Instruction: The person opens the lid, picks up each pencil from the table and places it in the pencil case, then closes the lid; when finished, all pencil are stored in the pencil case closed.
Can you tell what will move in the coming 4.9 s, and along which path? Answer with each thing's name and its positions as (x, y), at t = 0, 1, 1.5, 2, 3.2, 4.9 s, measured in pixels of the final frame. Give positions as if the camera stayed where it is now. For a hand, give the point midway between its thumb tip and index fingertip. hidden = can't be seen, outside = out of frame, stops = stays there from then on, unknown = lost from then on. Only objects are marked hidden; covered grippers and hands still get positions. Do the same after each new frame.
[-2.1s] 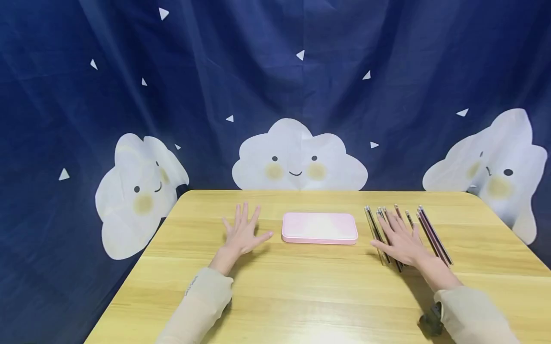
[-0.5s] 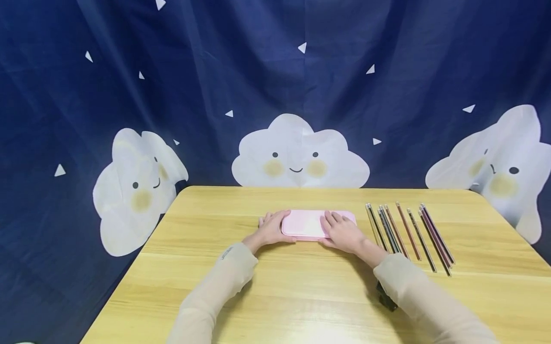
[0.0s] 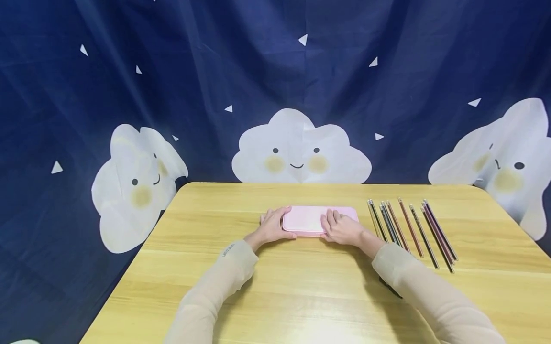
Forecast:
right hand: (321, 225) (320, 224) (353, 204) (352, 196) (367, 209) unknown

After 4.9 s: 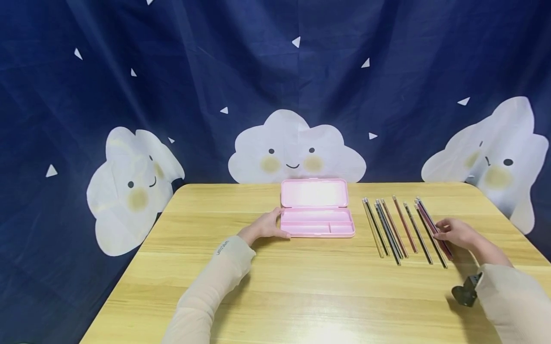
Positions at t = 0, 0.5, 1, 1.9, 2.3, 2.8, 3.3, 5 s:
dark blue pencil: hidden hidden (407, 209) (323, 218) hidden hidden hidden hidden

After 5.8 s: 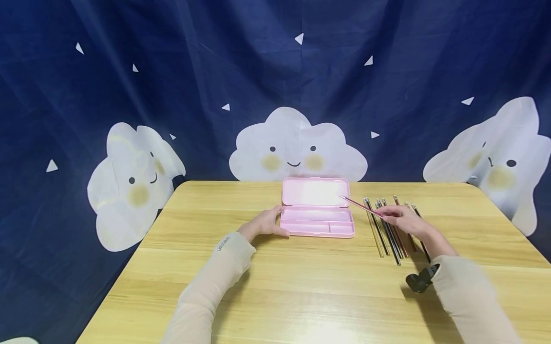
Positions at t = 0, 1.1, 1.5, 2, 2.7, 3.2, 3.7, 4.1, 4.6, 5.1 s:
red pencil: (373, 212) (315, 217) stops
black pencil: (431, 237) (431, 237) (431, 237) (431, 237) (431, 237) (431, 237) (431, 237) (430, 235) (432, 232) (414, 221)
right hand: (379, 216) (326, 217) (325, 219) (328, 212) (375, 206) (413, 217) (428, 234) (428, 232) (428, 229) (414, 220)

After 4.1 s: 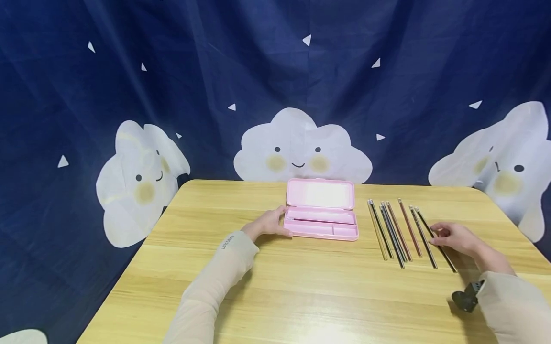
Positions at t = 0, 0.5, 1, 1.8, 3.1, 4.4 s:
black pencil: (435, 239) (436, 235) (419, 225) (371, 214) (320, 216) (321, 214)
right hand: (432, 236) (433, 233) (418, 223) (372, 215) (324, 216) (363, 207)

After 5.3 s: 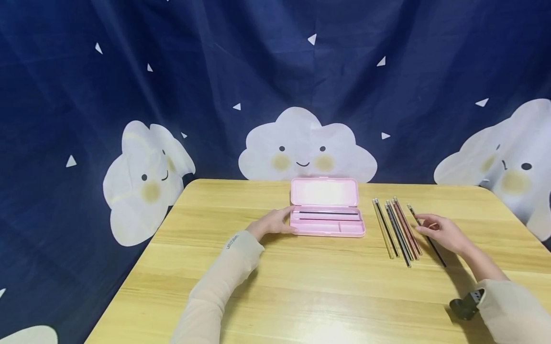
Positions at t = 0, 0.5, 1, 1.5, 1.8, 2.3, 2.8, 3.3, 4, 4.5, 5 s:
dark striped pencil: (428, 236) (428, 235) (430, 234) (425, 227) (413, 217) (386, 214) (353, 215) (334, 213) (323, 215) stops
right hand: (417, 223) (425, 235) (428, 236) (423, 228) (414, 221) (393, 218) (365, 219) (338, 216) (328, 217) (326, 216) (333, 213)

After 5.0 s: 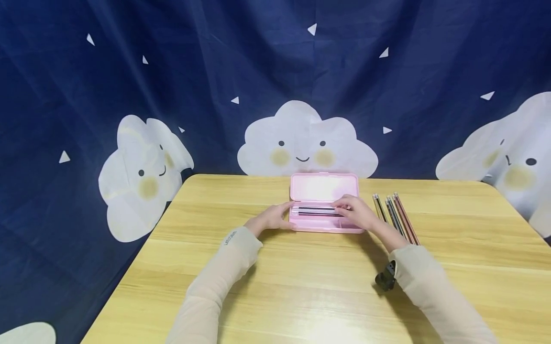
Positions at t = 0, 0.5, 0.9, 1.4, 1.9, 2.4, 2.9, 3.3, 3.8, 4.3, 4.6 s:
red pencil: (408, 221) (408, 221) (408, 221) (408, 221) (416, 224) (415, 224) (415, 223) (416, 223) (404, 207) (384, 207) (370, 208)
right hand: (333, 209) (357, 213) (375, 218) (398, 218) (407, 220) (409, 225) (412, 227) (413, 227) (404, 213) (384, 212) (371, 213)

